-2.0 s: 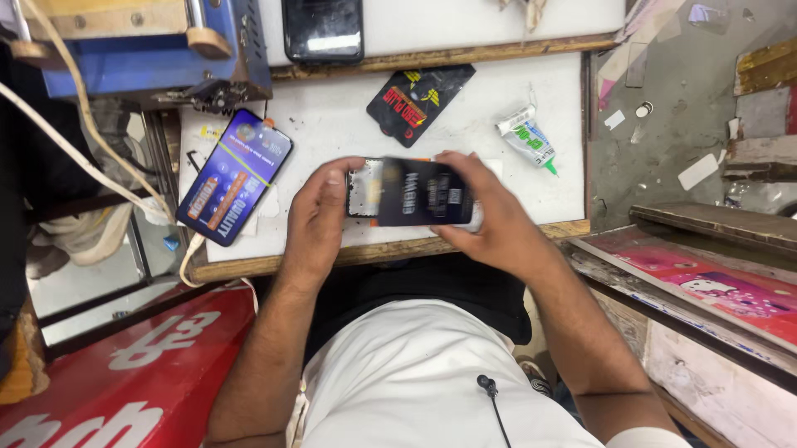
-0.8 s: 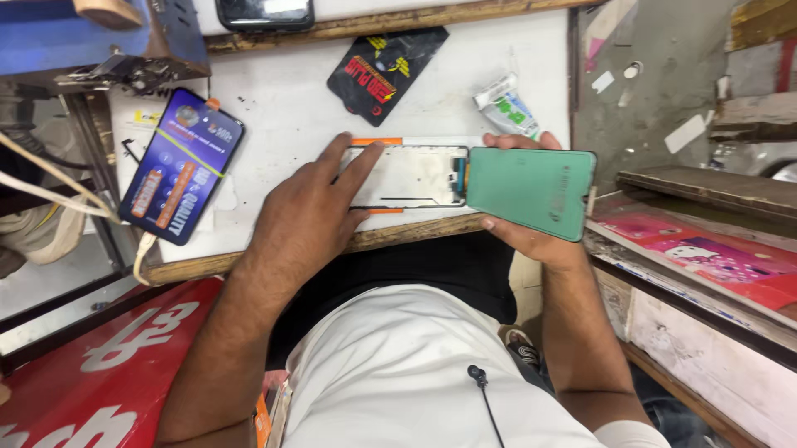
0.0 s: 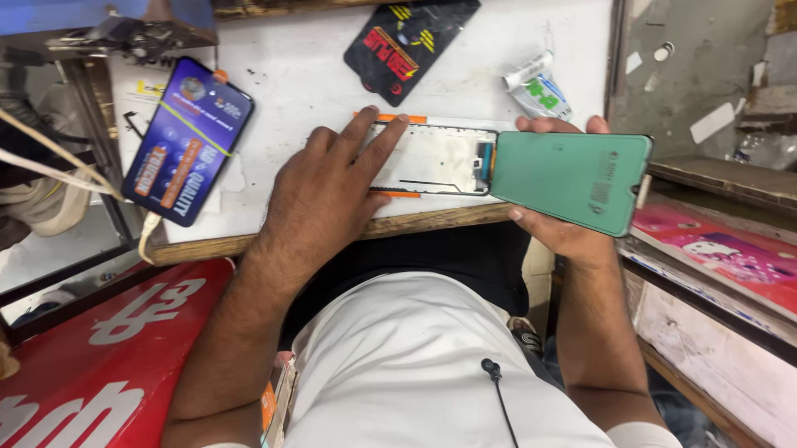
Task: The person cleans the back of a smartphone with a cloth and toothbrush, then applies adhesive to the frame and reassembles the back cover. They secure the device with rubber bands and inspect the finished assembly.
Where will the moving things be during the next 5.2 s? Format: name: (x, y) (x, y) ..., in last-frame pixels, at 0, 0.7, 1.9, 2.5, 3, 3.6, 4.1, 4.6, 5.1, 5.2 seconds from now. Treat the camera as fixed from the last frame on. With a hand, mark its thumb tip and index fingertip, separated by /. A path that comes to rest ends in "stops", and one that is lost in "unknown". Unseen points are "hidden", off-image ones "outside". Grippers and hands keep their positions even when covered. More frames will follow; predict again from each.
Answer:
green-backed phone screen panel: (569, 179) (558, 191) (559, 193) (557, 193) (558, 194) (558, 192) (558, 192) (560, 190) (555, 191) (552, 189)
small blue film strip: (484, 161) (484, 161) hidden hidden hidden hidden hidden hidden hidden (370, 16)
left hand: (385, 204)/(399, 118) (469, 195)/(481, 175) (473, 187)/(475, 176) (474, 187)/(470, 180) (477, 185)/(473, 183) (479, 194)/(477, 184) (476, 194)/(473, 185) (483, 188)/(480, 176) (380, 70)/(394, 48) (375, 68)/(372, 56)
right hand: (511, 209)/(589, 124) (496, 219)/(532, 136) (501, 220)/(555, 129) (502, 221)/(557, 133) (506, 223)/(553, 130) (505, 221)/(555, 132) (503, 220)/(556, 128) (503, 219)/(557, 131) (494, 220)/(558, 130) (493, 215)/(557, 129)

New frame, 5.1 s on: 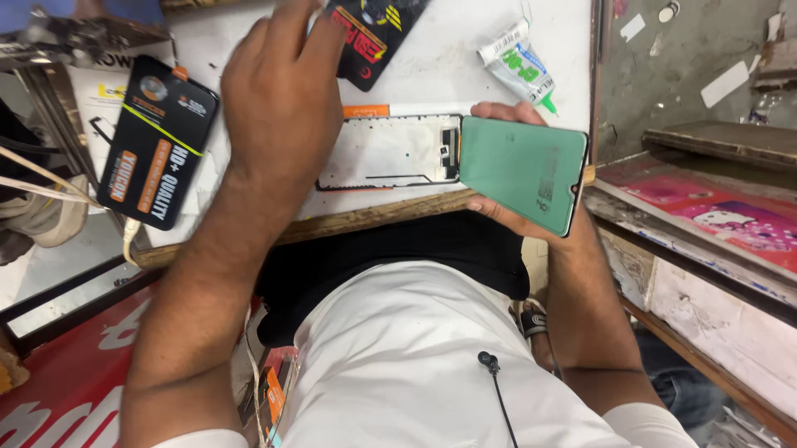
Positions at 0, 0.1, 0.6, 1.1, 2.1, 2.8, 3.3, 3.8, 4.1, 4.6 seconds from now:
green-backed phone screen panel: (523, 171) (520, 168) (513, 161) (519, 161) (502, 143) (494, 120) (505, 124) (503, 131) (509, 141) (515, 145)
phone body with open frame: (390, 151) (390, 151) (390, 151) (390, 151) (353, 157) (362, 160) (367, 158) (409, 154) (415, 150) (381, 142)
glue tube with green nozzle: (518, 66) (518, 66) (520, 58) (142, 213) (307, 194) (339, 182) (310, 189) (394, 115) (394, 118) (296, 177)
small blue film strip: hidden (304, 0) outside stops
left hand: (320, 58)/(330, 33) (314, 57)/(307, 44) (504, 38)/(492, 15) (98, 162)/(133, 163) (264, 201)/(288, 151) (309, 179)/(333, 148) (299, 192)/(310, 163) (385, 114)/(384, 87) (386, 118)/(382, 89) (257, 147)/(303, 151)
right hand: (467, 206)/(518, 105) (465, 200)/(516, 104) (457, 185)/(505, 97) (459, 186)/(511, 90) (441, 182)/(491, 69) (443, 179)/(483, 69) (443, 182)/(504, 55) (450, 179)/(501, 54) (453, 184)/(500, 57) (454, 185)/(507, 55)

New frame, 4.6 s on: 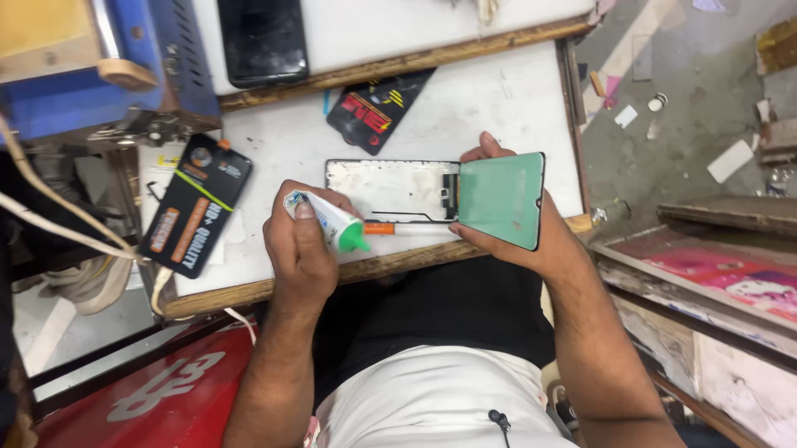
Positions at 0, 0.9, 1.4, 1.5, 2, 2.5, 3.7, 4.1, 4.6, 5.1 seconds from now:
green-backed phone screen panel: (501, 199) (504, 201) (509, 204) (510, 204) (508, 204) (513, 204) stops
phone body with open frame: (391, 192) (398, 171) (408, 163) (407, 164) (403, 166) (406, 165) (414, 166) (413, 166) (417, 166) (441, 182)
glue tube with green nozzle: (327, 220) (421, 180) (442, 182) (443, 182) (444, 184) (442, 185) (431, 184) (426, 184) (418, 184) (407, 185)
left hand: (300, 201)/(333, 206) (400, 196)/(410, 157) (407, 203)/(435, 161) (408, 204)/(436, 161) (407, 202)/(435, 164) (411, 202)/(434, 164) (397, 208)/(419, 165) (393, 206)/(415, 167) (386, 209)/(404, 170) (376, 212)/(394, 170)

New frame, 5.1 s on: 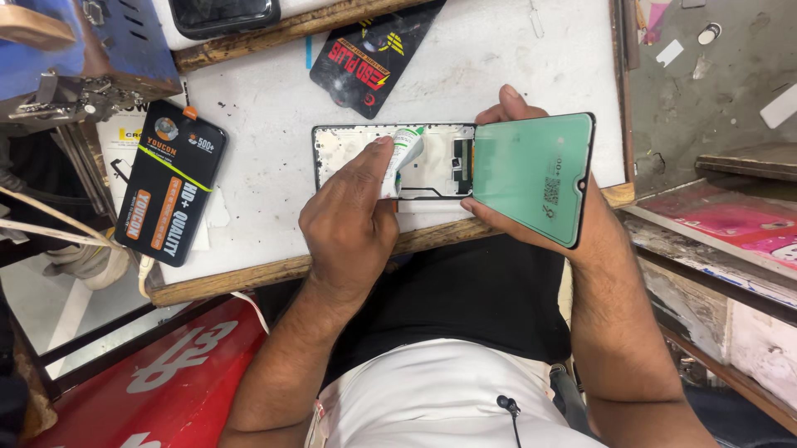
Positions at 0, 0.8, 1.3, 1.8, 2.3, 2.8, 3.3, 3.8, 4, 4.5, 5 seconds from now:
green-backed phone screen panel: (532, 174) (539, 173) (540, 173) (542, 172) (544, 172) stops
phone body with open frame: (417, 164) (404, 162) (397, 162) stops
glue tube with green nozzle: (401, 154) (379, 156) (367, 158) (355, 159) (343, 160) (328, 159) (313, 160) (300, 162) (295, 163) (275, 161) (271, 167)
left hand: (367, 185)/(382, 138) (349, 191)/(360, 143) (337, 191)/(349, 145) (323, 193)/(334, 144) (313, 204)/(321, 147) (303, 203)/(306, 150) (290, 200)/(293, 151) (277, 204)/(277, 155) (273, 203)/(272, 155) (257, 194)/(250, 150) (240, 186)/(246, 160)

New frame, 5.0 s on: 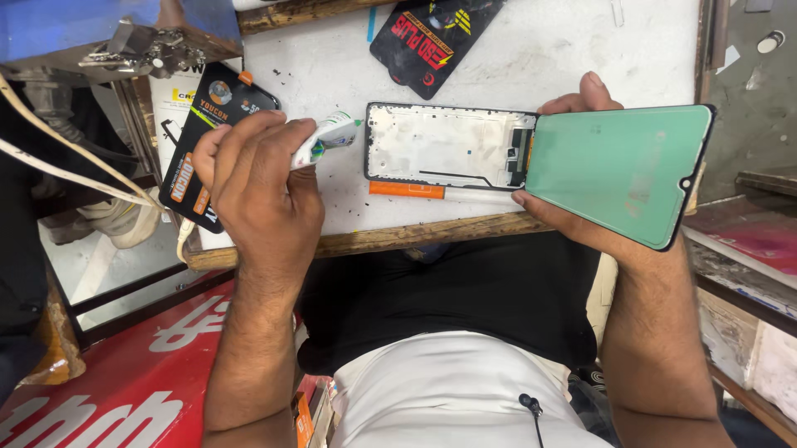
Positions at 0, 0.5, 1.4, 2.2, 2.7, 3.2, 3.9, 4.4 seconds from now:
glue tube with green nozzle: (326, 137) (332, 135) (339, 127) (337, 133) (474, 189) (490, 185) (487, 184) (478, 182)
left hand: (292, 153)/(305, 126) (291, 147)/(313, 124) (293, 144)/(321, 115) (292, 147)/(316, 121) (444, 192)/(463, 166) (464, 185)/(481, 163) (458, 182)/(480, 161) (448, 181)/(471, 160)

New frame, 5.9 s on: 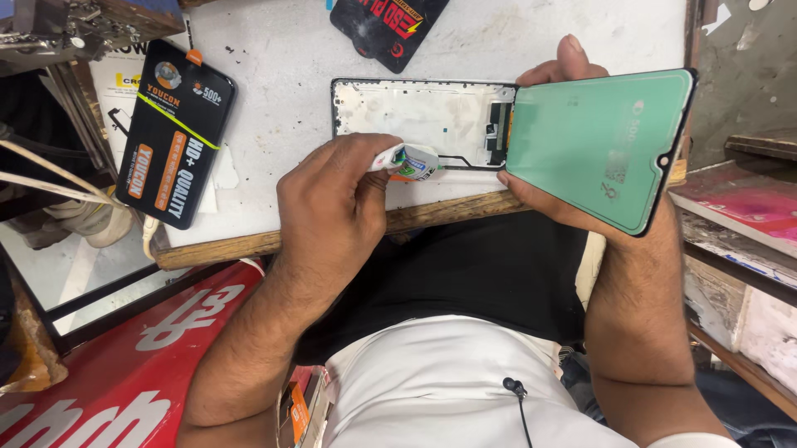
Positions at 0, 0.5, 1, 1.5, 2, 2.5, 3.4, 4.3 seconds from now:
glue tube with green nozzle: (407, 162) (394, 162) (381, 163) (362, 163) (346, 163) (357, 162) (333, 163) (306, 162)
left hand: (379, 162)/(392, 138) (368, 162)/(379, 136) (347, 166)/(362, 137) (333, 166)/(344, 140) (317, 165)/(325, 141) (329, 163)/(336, 142) (305, 166)/(309, 142) (282, 161)/(285, 142)

